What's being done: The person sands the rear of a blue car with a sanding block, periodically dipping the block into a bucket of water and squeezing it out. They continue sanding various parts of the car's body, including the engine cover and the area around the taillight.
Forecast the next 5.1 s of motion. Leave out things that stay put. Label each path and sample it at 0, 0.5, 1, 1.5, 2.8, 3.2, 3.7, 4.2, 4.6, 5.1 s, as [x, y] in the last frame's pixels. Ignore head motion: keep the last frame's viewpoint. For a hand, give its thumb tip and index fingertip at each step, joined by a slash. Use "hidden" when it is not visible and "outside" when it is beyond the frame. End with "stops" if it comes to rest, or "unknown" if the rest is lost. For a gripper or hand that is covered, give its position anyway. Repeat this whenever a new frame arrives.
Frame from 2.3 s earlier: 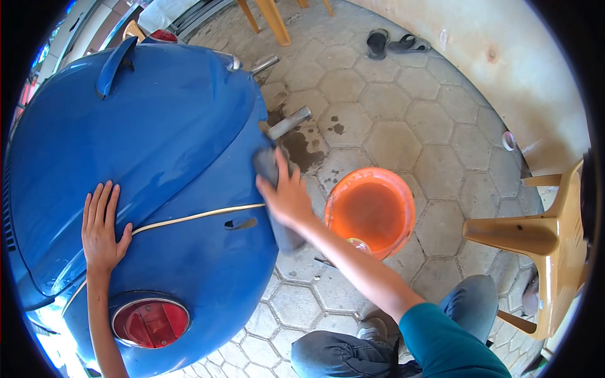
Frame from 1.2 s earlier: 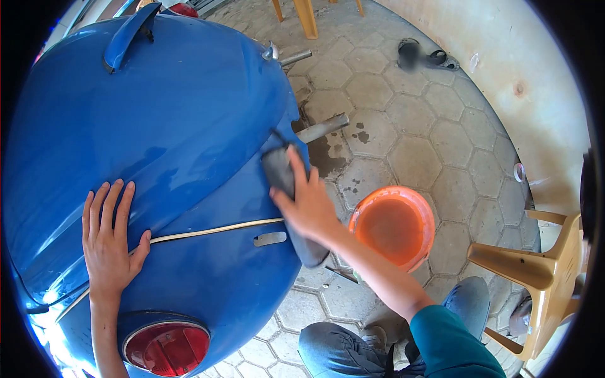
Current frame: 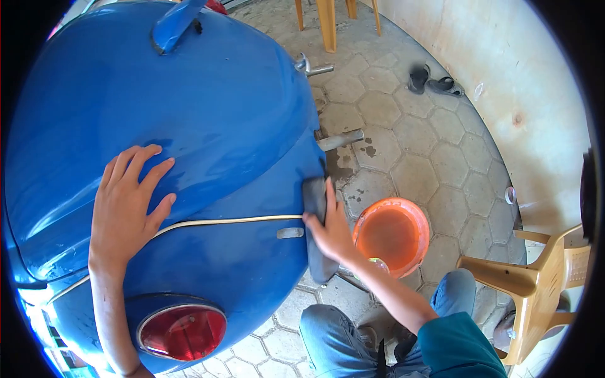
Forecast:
dark gray sanding block: [318, 229] [264, 242] [252, 253] [214, 231] [144, 181] [70, 221] [105, 258] [93, 255] [42, 271] [63, 210]
left hand: [165, 197]/[167, 162] [172, 193]/[172, 161] [135, 197]/[137, 171] [108, 202]/[105, 175] [48, 185]/[35, 164] unknown
right hand: [307, 213]/[331, 178] [251, 243]/[254, 190] [238, 246]/[247, 192] [203, 223]/[210, 165] [125, 170]/[123, 109] [79, 232]/[40, 207] [119, 275]/[79, 269] [108, 268]/[69, 264] unknown

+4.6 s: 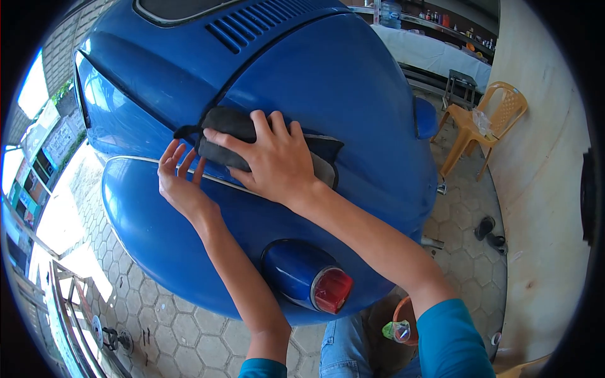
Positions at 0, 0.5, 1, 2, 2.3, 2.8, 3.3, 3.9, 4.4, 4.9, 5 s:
dark gray sanding block: [263, 153] [359, 163] [412, 191] [415, 214] [423, 220] [428, 203] [432, 170] [427, 172] [417, 162] [417, 141] [409, 122]
left hand: [165, 163]/[178, 141] [197, 145]/[200, 129] [306, 145]/[303, 113] [351, 175]/[368, 149] [350, 175]/[367, 149] [351, 177]/[363, 150] [351, 178]/[359, 151] [353, 178]/[360, 151] [353, 179]/[365, 151] stops
right hand: [238, 154]/[222, 118] [340, 160]/[348, 125] [402, 175]/[424, 159] [405, 207]/[424, 186] [419, 205]/[436, 191] [429, 185]/[440, 175] [430, 153]/[439, 144] [426, 154]/[437, 142] [410, 146]/[427, 125] [409, 118]/[424, 104] [398, 100]/[412, 85]

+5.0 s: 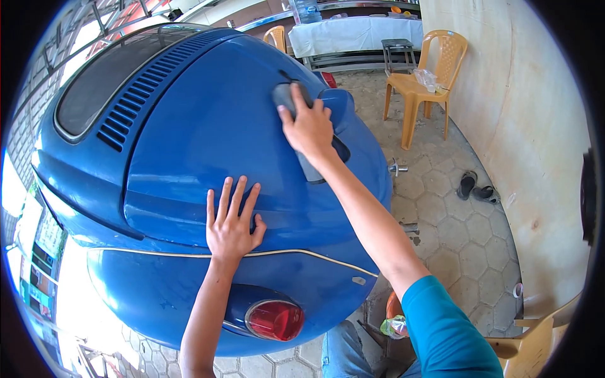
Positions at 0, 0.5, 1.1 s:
dark gray sanding block: [302, 130] [301, 168] [359, 279]
left hand: [252, 215]/[256, 185] [239, 208]/[243, 179] [238, 206]/[243, 178]
right hand: [280, 114]/[293, 89] [286, 168]/[288, 135] [354, 270]/[367, 246]

